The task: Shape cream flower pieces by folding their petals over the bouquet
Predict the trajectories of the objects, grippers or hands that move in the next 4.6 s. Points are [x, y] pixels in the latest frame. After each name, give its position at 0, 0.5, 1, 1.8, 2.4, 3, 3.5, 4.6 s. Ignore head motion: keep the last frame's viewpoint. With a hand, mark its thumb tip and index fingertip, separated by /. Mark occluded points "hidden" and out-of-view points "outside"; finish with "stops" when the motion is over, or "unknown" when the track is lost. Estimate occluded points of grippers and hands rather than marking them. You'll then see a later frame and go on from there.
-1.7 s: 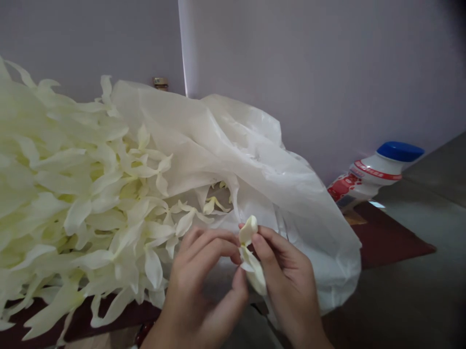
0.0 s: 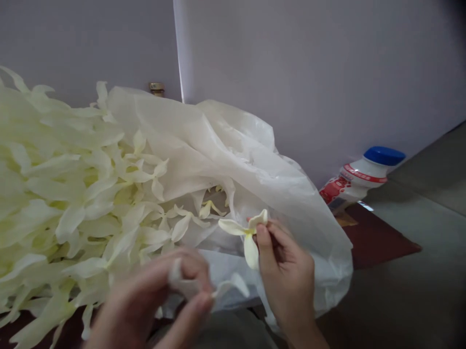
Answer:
cream three-petal flower piece: [248, 233] [229, 234] [226, 246] [230, 248] [228, 245] [239, 239] [243, 253] [243, 232]
right hand: [254, 226]/[243, 233] [235, 223]/[223, 228] [227, 236]/[220, 233] [220, 252]/[221, 250] [225, 247]/[221, 239] [241, 227]/[234, 233] [234, 231]/[230, 227] [241, 242]/[237, 235]

